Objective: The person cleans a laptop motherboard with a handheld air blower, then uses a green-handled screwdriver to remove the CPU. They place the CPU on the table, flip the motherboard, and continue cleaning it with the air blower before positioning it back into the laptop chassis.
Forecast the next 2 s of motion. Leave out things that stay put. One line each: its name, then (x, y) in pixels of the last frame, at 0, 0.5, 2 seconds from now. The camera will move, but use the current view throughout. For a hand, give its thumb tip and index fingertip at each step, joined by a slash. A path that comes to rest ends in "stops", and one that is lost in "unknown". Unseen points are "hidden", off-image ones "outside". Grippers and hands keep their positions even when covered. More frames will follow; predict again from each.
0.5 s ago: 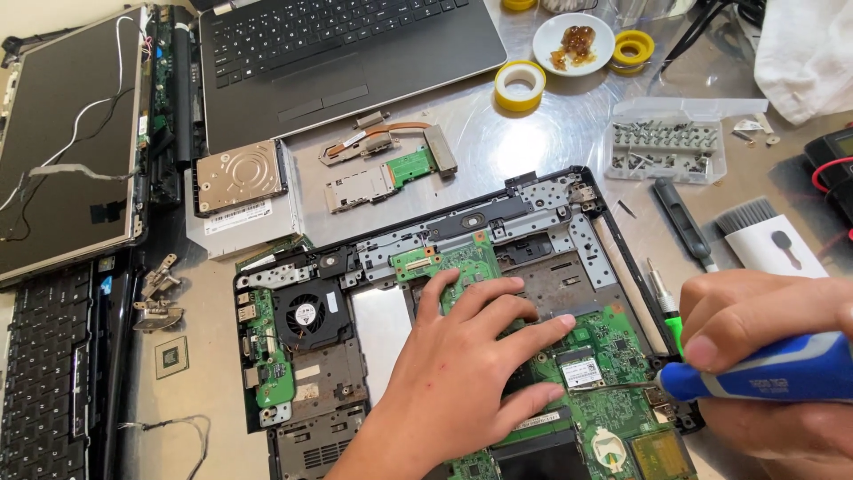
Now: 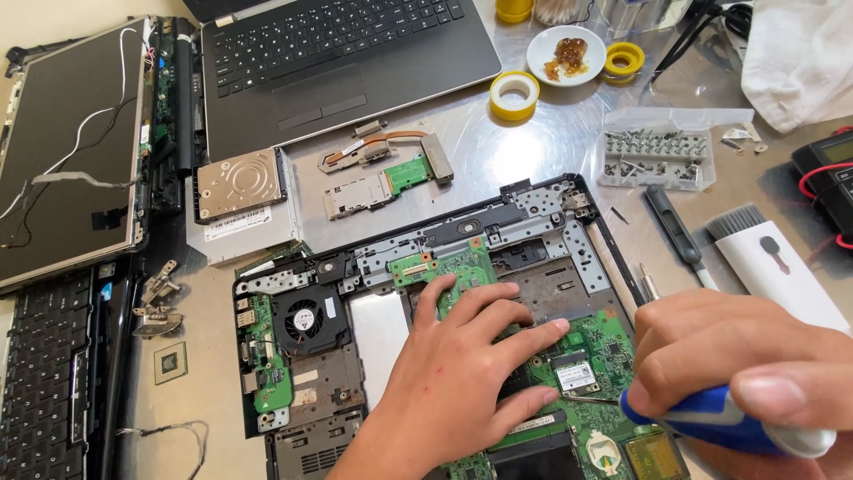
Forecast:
blue-handled screwdriver: (706, 416) (737, 393) outside
right hand: (720, 436)/(763, 386) (759, 415)/(685, 374) outside

